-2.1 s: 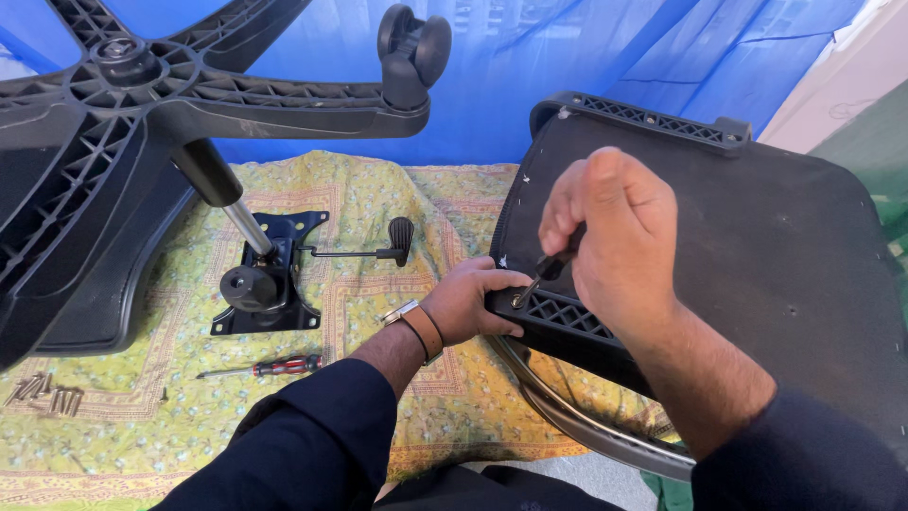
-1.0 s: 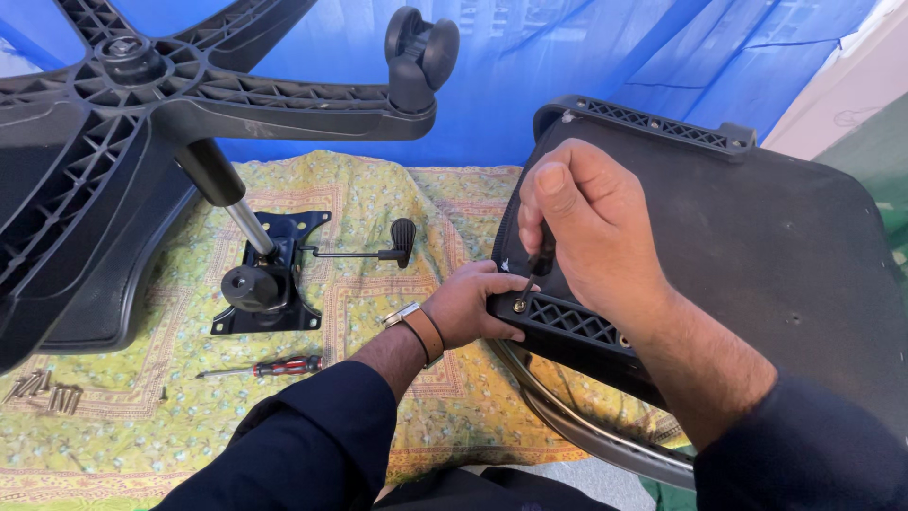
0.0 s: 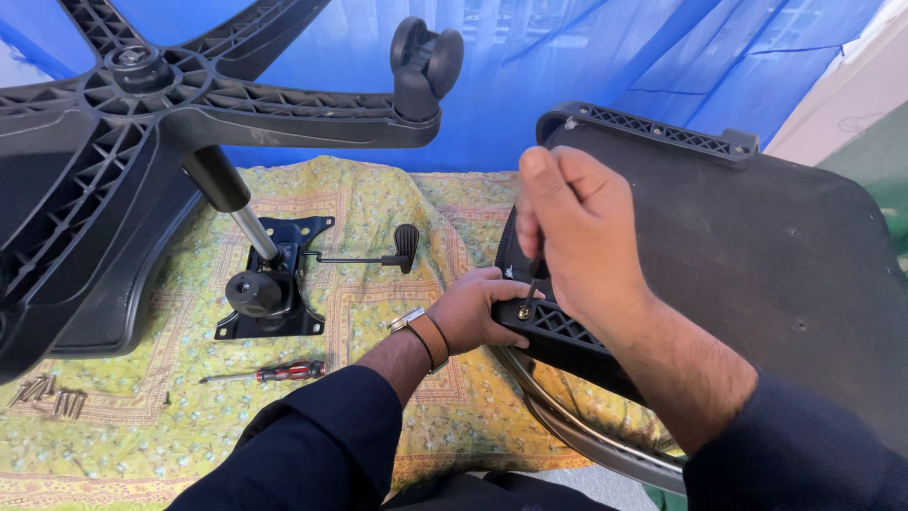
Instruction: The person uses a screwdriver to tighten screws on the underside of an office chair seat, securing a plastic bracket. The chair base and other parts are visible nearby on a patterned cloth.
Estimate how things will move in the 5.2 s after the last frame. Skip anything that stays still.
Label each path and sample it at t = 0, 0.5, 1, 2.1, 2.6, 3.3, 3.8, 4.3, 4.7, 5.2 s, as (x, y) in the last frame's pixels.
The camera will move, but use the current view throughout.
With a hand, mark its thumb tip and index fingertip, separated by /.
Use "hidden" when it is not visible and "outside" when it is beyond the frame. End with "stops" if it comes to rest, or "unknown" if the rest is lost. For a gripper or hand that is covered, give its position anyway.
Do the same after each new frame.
black-handled screwdriver: (539, 265) (570, 270) (633, 259) (599, 264) (588, 264) (572, 261) (572, 265) (570, 265) (574, 268) (578, 268)
brass screw: (524, 312) (528, 308) (570, 306) (554, 308) (542, 308) stops
left hand: (519, 349)/(538, 298) (511, 328)/(492, 292) (545, 330)/(517, 282) (535, 332)/(512, 287) stops
right hand: (536, 160)/(534, 206) (601, 162)/(597, 218) (724, 127)/(697, 190) (666, 152)/(634, 192) (645, 165)/(634, 202) (597, 159)/(582, 202) (615, 145)/(629, 216) (613, 157)/(594, 212) (633, 156)/(613, 217) (641, 158)/(618, 220)

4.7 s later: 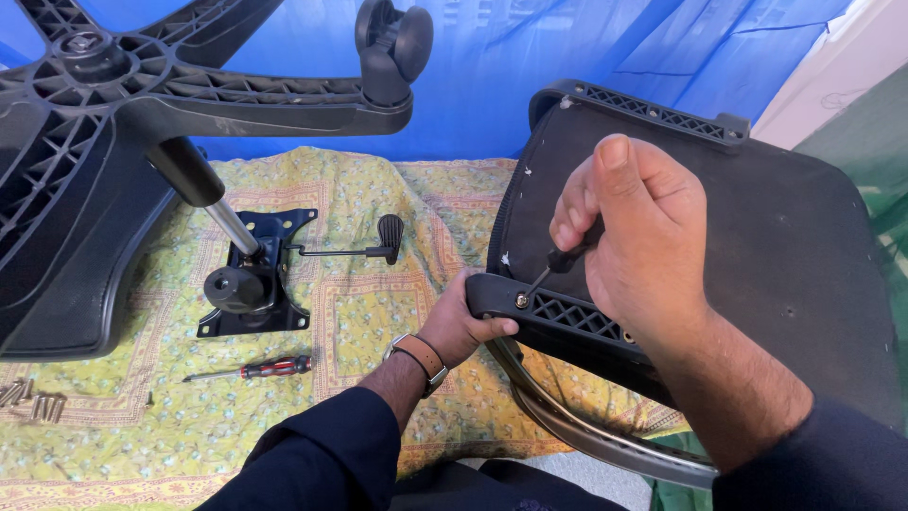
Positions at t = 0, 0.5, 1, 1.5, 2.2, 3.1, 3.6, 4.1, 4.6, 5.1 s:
right hand: (619, 140)/(600, 205) (628, 143)/(605, 208) (551, 168)/(571, 224) (610, 153)/(578, 184) (595, 160)/(593, 165) (635, 139)/(631, 187) (652, 142)/(628, 195) (595, 182)/(590, 184) (625, 158)/(616, 232) (628, 140)/(642, 230)

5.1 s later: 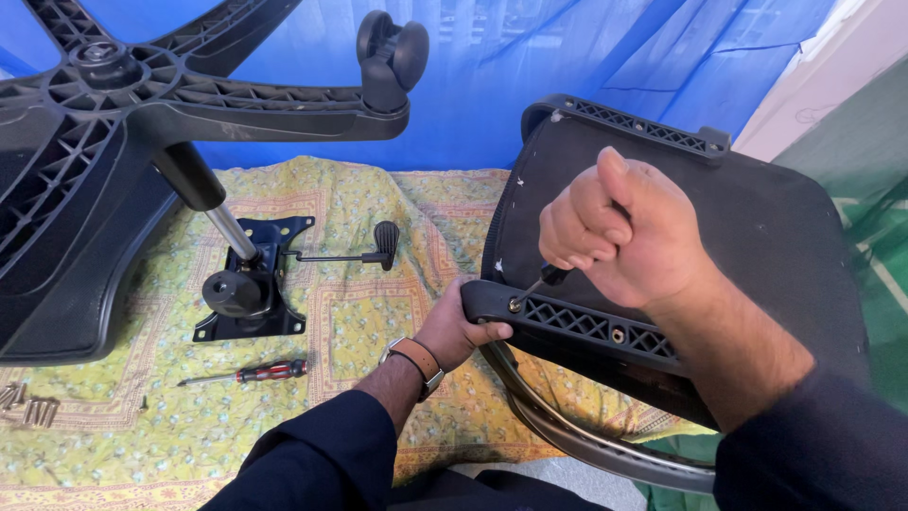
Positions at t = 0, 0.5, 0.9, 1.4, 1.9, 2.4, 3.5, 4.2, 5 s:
black-handled screwdriver: (555, 273) (554, 263) (544, 266) (544, 263) (541, 252) (547, 249) (571, 258) (571, 263) (556, 247)
right hand: (614, 141)/(629, 227) (568, 191)/(591, 181) (578, 160)/(585, 216) (570, 161)/(564, 236) (571, 179)/(547, 202) (584, 175)/(556, 184) (605, 220)/(619, 198) (607, 228)/(621, 208) (595, 170)/(570, 172)

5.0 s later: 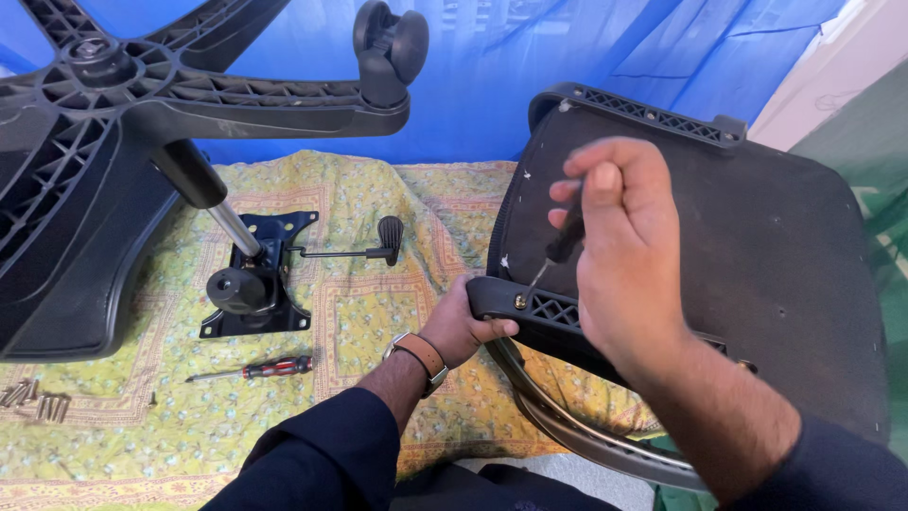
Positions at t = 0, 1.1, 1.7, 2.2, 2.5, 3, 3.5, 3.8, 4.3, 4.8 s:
black-handled screwdriver: (559, 248) (554, 252) (548, 252) (544, 266) (553, 254) (542, 249) (547, 261) (553, 283) (553, 262) (554, 251)
right hand: (600, 169)/(574, 170) (621, 133)/(586, 176) (600, 128)/(581, 182) (585, 130)/(585, 206) (618, 148)/(586, 198) (577, 166)/(551, 179) (596, 153)/(578, 211) (606, 181)/(596, 252) (605, 193)/(580, 197) (602, 161)/(586, 177)

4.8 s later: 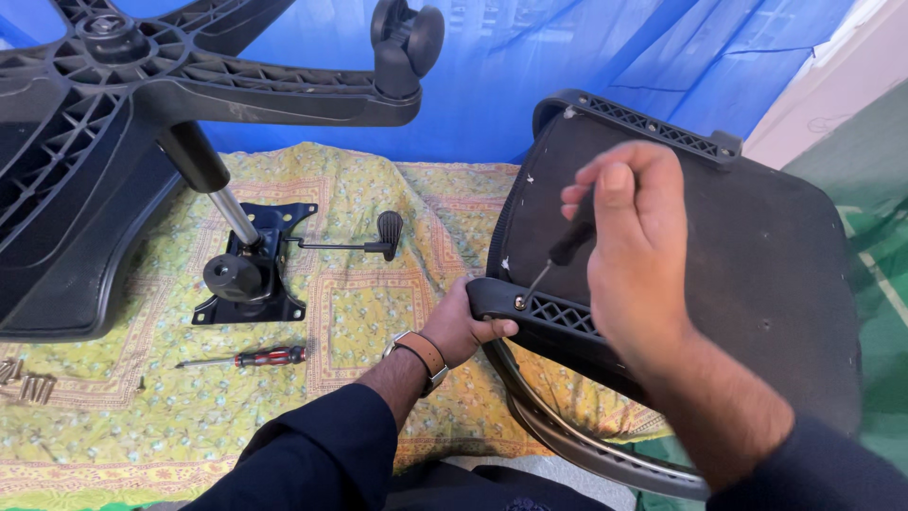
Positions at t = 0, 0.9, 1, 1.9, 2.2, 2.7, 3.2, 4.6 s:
black-handled screwdriver: (563, 251) (558, 274) (560, 257) (547, 260) (553, 259) (575, 262) (561, 269) (572, 267)
right hand: (615, 165)/(598, 180) (614, 152)/(624, 233) (605, 145)/(599, 200) (535, 227)/(595, 218) (574, 274)/(548, 241) (568, 233)/(626, 231) (565, 287)/(559, 243) (631, 163)/(622, 214)

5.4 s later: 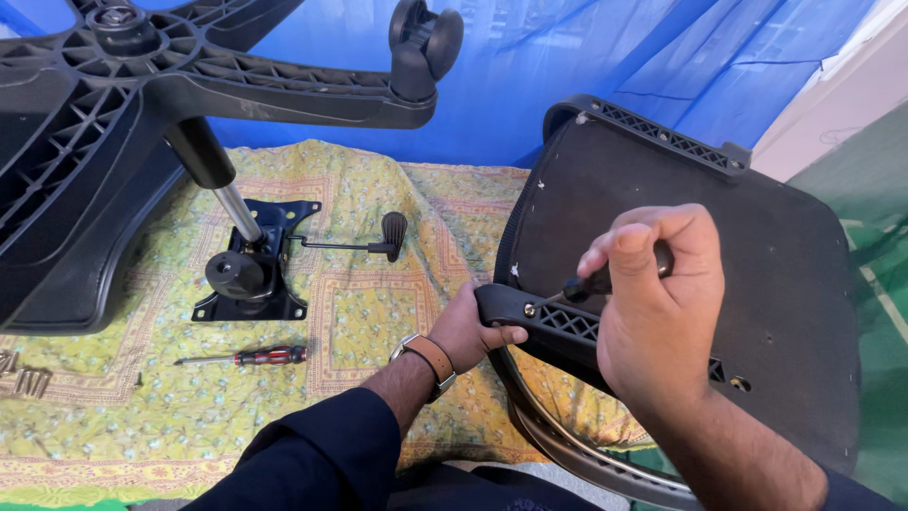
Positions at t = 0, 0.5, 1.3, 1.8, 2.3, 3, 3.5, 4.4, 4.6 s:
black-handled screwdriver: (580, 287) (565, 275) (575, 284) (590, 282) (585, 273) (618, 279) (636, 256) hidden hidden
brass screw: (529, 309) (528, 312) (535, 320) (549, 317) (580, 309) (602, 307) (621, 310) (616, 307) (605, 306)
right hand: (632, 221)/(631, 239) (631, 200)/(589, 216) (639, 218)/(615, 243) (640, 225)/(609, 231) (574, 195)/(570, 247) (626, 200)/(609, 262) (635, 249)/(610, 244) (643, 237)/(604, 266) (623, 221)/(610, 276)

